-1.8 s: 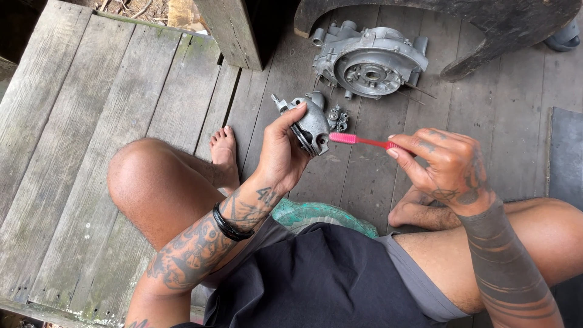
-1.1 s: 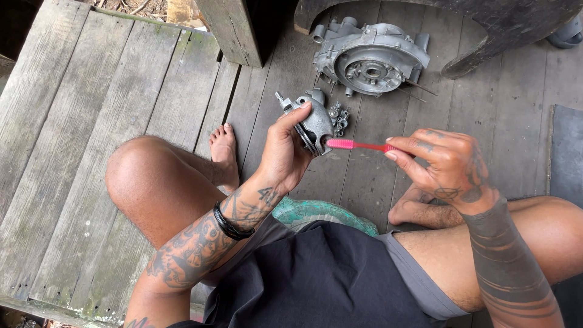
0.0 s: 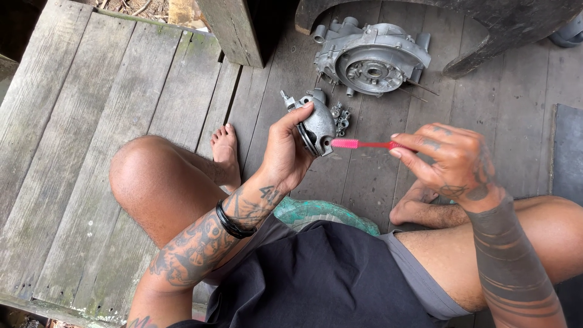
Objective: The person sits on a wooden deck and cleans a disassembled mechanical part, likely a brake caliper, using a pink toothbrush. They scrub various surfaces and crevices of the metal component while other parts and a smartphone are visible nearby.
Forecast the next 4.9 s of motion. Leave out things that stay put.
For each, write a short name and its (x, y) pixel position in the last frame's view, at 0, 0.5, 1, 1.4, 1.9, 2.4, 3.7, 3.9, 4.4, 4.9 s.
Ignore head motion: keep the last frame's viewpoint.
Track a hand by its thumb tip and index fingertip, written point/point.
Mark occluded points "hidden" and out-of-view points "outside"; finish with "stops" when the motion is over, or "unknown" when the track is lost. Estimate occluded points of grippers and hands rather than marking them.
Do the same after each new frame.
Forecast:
rounded gray metal housing: (315, 125) (314, 123) (316, 125) (316, 126) (311, 125) (314, 124) (308, 130) (312, 132) (324, 144) (340, 170)
pink and red toothbrush: (373, 145) (376, 141) (374, 142) (379, 139) (363, 151) (372, 152) (378, 146) (372, 152) (380, 153) (389, 139)
left hand: (311, 105)/(320, 108) (310, 104)/(314, 107) (313, 105)/(318, 107) (311, 106)/(318, 108) (308, 106)/(313, 109) (309, 105)/(320, 106) (289, 100)/(314, 108) (293, 99)/(320, 107) (306, 102)/(338, 117) (335, 132)/(367, 147)
right hand: (392, 148)/(395, 141) (395, 143)/(398, 137) (394, 144)/(396, 138) (398, 142)/(400, 138) (381, 157)/(381, 149) (393, 153)/(394, 149) (397, 141)/(400, 135) (390, 147)/(390, 137) (401, 149)/(398, 137) (411, 141)/(404, 132)

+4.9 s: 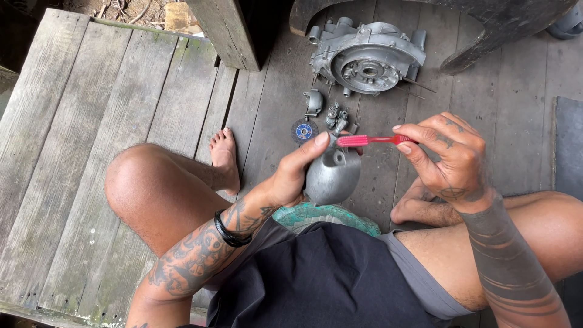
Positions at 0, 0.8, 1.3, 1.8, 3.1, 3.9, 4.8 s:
rounded gray metal housing: (332, 171) (331, 171) (330, 170) (332, 177) (335, 184) (334, 214) (333, 216)
pink and red toothbrush: (381, 139) (404, 127) (398, 134) (406, 138) (409, 126) (398, 163) (407, 161)
left hand: (326, 134)/(359, 148) (321, 137)/(351, 139) (321, 137)/(349, 137) (327, 151)/(357, 154) (337, 164)/(364, 165) (346, 193)/(383, 177) (348, 195)/(373, 206)
right hand: (403, 140)/(396, 131) (426, 125)/(426, 117) (419, 132)/(419, 125) (427, 131)/(429, 123) (430, 130)/(423, 126) (413, 158)/(405, 157) (422, 154)/(413, 156)

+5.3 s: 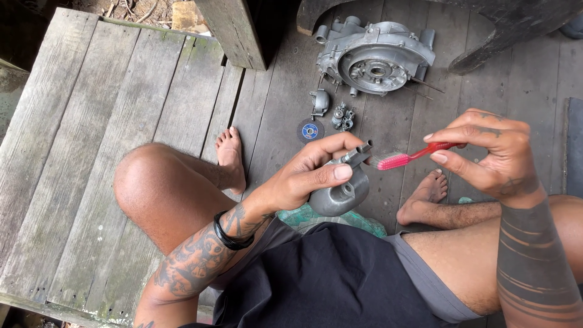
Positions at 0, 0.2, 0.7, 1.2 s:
rounded gray metal housing: (342, 189) (342, 185) (347, 166) (350, 166)
pink and red toothbrush: (419, 154) (414, 148) (397, 149) (392, 153)
left hand: (349, 170)/(366, 164) (349, 169)/(363, 158) (364, 176)/(360, 144) (369, 186)/(360, 139)
right hand: (431, 151)/(430, 141) (428, 144)/(427, 135) (410, 148)/(413, 140) (403, 153)/(405, 143)

